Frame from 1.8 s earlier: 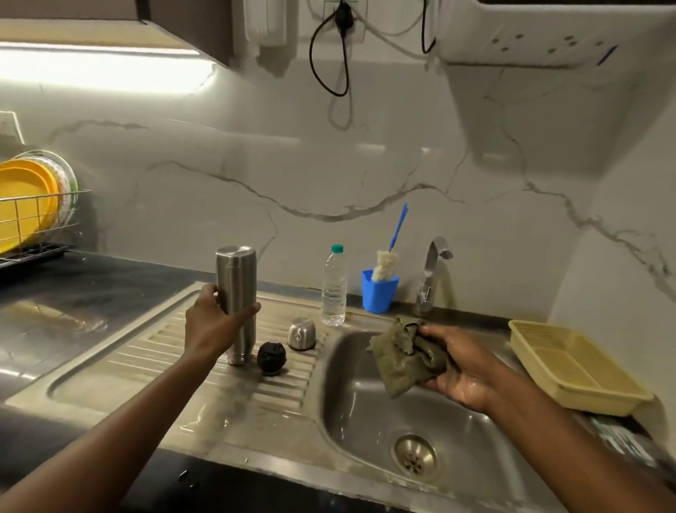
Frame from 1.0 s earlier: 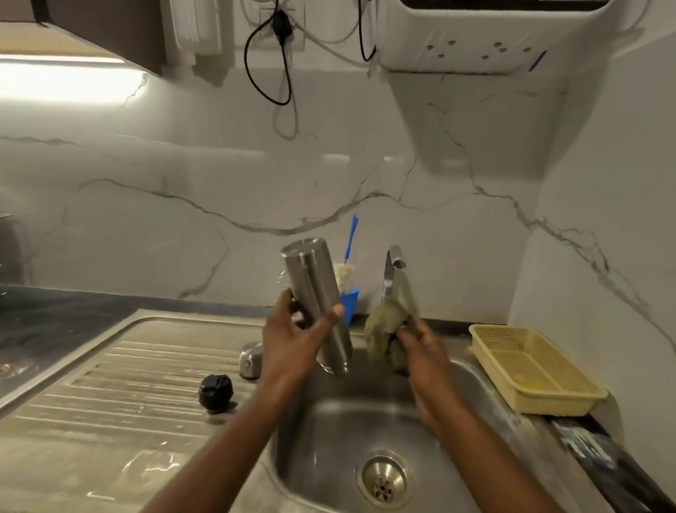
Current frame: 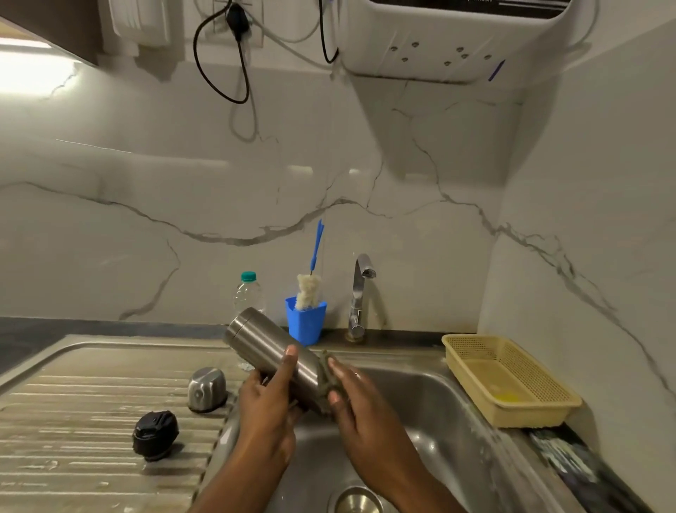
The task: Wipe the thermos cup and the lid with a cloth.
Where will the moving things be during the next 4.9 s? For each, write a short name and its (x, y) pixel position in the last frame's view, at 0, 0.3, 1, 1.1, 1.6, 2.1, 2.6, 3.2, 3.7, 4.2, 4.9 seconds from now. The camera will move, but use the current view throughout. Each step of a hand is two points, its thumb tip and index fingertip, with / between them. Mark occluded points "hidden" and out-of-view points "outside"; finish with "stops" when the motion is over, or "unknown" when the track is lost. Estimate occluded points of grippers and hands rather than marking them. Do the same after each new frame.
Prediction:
stainless steel thermos flask: (283, 359) (296, 360) (327, 387) (329, 390) (355, 420) (358, 407) (357, 425) (310, 374) (286, 360) (289, 361) (349, 397)
olive green cloth: (325, 381) (336, 373) (350, 374) (350, 377) (381, 342) (384, 344) (387, 345) (334, 387) (327, 403) (344, 402) (365, 355)
left hand: (295, 351)/(290, 352) (307, 354)/(301, 349) (332, 373)/(327, 360) (336, 377)/(329, 361) (376, 419)/(364, 372) (376, 428)/(358, 362) (377, 424)/(371, 374) (306, 357)/(311, 354) (279, 349)/(286, 349) (272, 349)/(278, 344) (340, 375)/(347, 365)
right hand: (332, 391)/(325, 355) (336, 382)/(332, 351) (350, 379)/(339, 355) (358, 377)/(338, 376) (386, 354)/(378, 328) (386, 349)/(375, 351) (397, 338)/(382, 325) (329, 396)/(333, 349) (321, 416)/(324, 365) (333, 393)/(333, 362) (358, 366)/(373, 322)

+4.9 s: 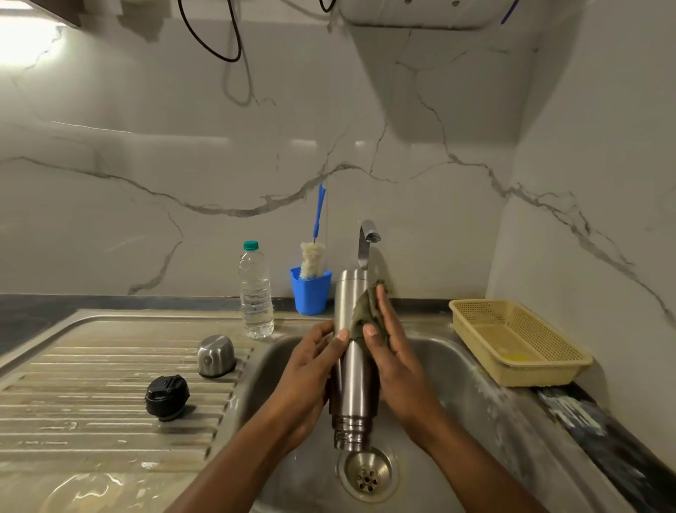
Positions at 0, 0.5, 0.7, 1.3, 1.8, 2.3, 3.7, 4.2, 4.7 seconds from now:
stainless steel thermos flask: (355, 358) (369, 385) (359, 364) (352, 359) (305, 320) (330, 348) (359, 378) (355, 367) (309, 333)
olive green cloth: (370, 315) (416, 321) (389, 335) (369, 330) (362, 395) (359, 357) (404, 310) (370, 333) (351, 360)
left hand: (345, 337)/(352, 328) (359, 353)/(379, 354) (348, 337)/(363, 329) (344, 336)/(354, 340) (285, 309)/(297, 311) (317, 320)/(324, 326) (363, 358)/(369, 337) (343, 346)/(351, 318) (311, 323)/(302, 305)
right hand: (363, 327)/(377, 283) (409, 298)/(398, 288) (385, 312)/(373, 299) (356, 333)/(361, 299) (354, 340)/(337, 346) (347, 354)/(349, 319) (402, 288)/(394, 294) (368, 316)/(371, 286) (345, 342)/(331, 325)

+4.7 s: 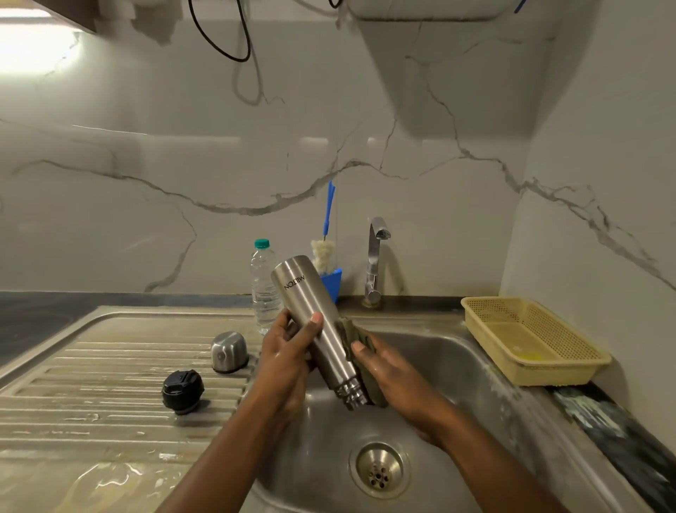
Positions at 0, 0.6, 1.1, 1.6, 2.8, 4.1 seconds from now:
stainless steel thermos flask: (319, 330) (305, 312) (305, 308) (238, 278) (105, 334) (106, 332)
olive green cloth: (361, 358) (370, 401) (365, 398) (359, 380) (344, 381) (346, 369)
black thermos stopper lid: (183, 390) (183, 390) (183, 390) (183, 390) (183, 390) (247, 365)
left hand: (321, 321)/(312, 302) (301, 307)/(290, 289) (301, 302)/(292, 290) (248, 275)/(207, 245) (129, 332)/(86, 294) (266, 388)/(255, 340)
right hand: (355, 339)/(341, 323) (363, 347)/(345, 363) (362, 343)/(335, 353) (369, 345)/(344, 358) (345, 361)/(335, 356) (348, 350)/(338, 344)

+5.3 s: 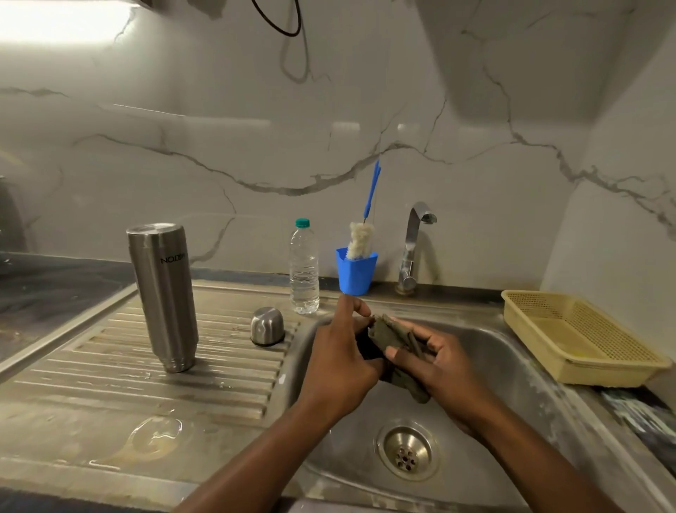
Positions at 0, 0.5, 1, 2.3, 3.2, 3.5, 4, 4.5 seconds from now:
olive green cloth: (400, 351) (403, 350) (392, 332) (400, 358) (409, 337) (402, 354) (402, 352) (411, 349)
black thermos stopper lid: (367, 343) (373, 342) (370, 340) (382, 317) (379, 326) (384, 328) (382, 333) (389, 333)
left hand: (387, 355)/(369, 317) (391, 358)/(373, 320) (393, 357)/(375, 321) (381, 331)/(381, 308) (387, 332)/(389, 308) (381, 330)/(380, 309) (378, 337)/(384, 312) (390, 344)/(390, 312)
right hand: (390, 347)/(385, 317) (389, 340)/(380, 324) (382, 342)/(376, 305) (401, 326)/(385, 335) (403, 328)/(394, 306) (401, 327)/(394, 343) (398, 327)/(388, 319) (407, 318)/(394, 329)

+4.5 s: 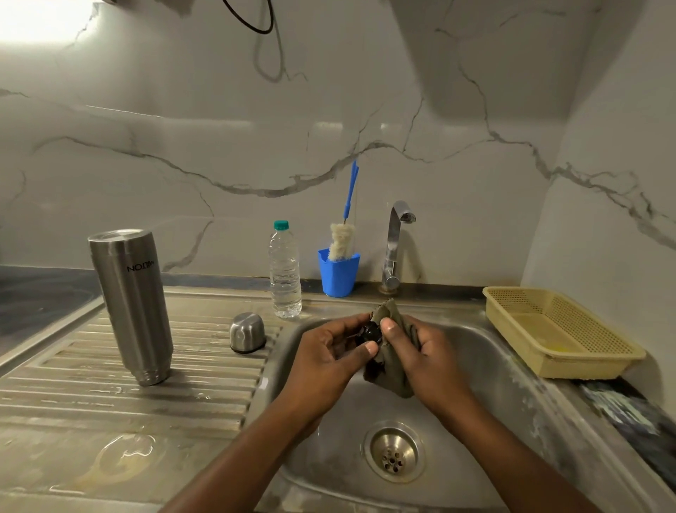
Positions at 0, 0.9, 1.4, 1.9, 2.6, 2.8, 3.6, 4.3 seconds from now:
black thermos stopper lid: (369, 336) (365, 335) (353, 325) (358, 327) (356, 323) (358, 328) (353, 316) (324, 306)
left hand: (370, 348)/(370, 314) (369, 339)/(367, 318) (357, 325)/(364, 317) (371, 342)/(359, 307) (365, 337)/(350, 307) (373, 341)/(354, 311) (360, 332)/(344, 307) (330, 316)/(315, 286)
right hand: (387, 320)/(375, 332) (384, 326)/(375, 333) (374, 344)/(367, 311) (384, 330)/(383, 332) (377, 331)/(376, 305) (382, 337)/(382, 318) (373, 337)/(370, 318) (391, 331)/(382, 324)

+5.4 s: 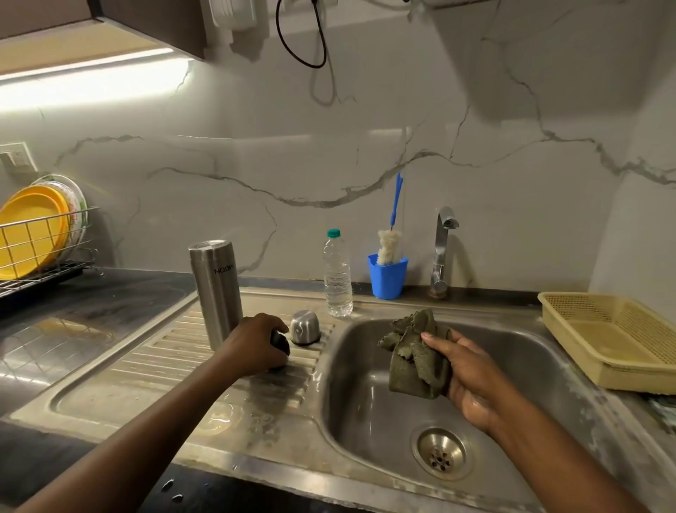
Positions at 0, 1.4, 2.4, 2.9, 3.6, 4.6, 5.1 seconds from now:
olive green cloth: (416, 355) (433, 337) (423, 332) (423, 344) (416, 316) (427, 322) (432, 336)
small steel thermos cup: (305, 327) (413, 341) (401, 321) (402, 319) (400, 320) (406, 314) (406, 316)
left hand: (284, 355)/(285, 327) (434, 357)/(422, 322) (412, 325)/(410, 317) (402, 320)/(408, 317) (400, 319)/(407, 314) (401, 314)/(411, 312) (410, 320)/(421, 315)
right hand: (424, 338)/(417, 328) (430, 326)/(421, 330) (423, 328)/(411, 309) (427, 331)/(412, 335) (416, 331)/(423, 293) (428, 319)/(421, 295) (431, 318)/(422, 312)

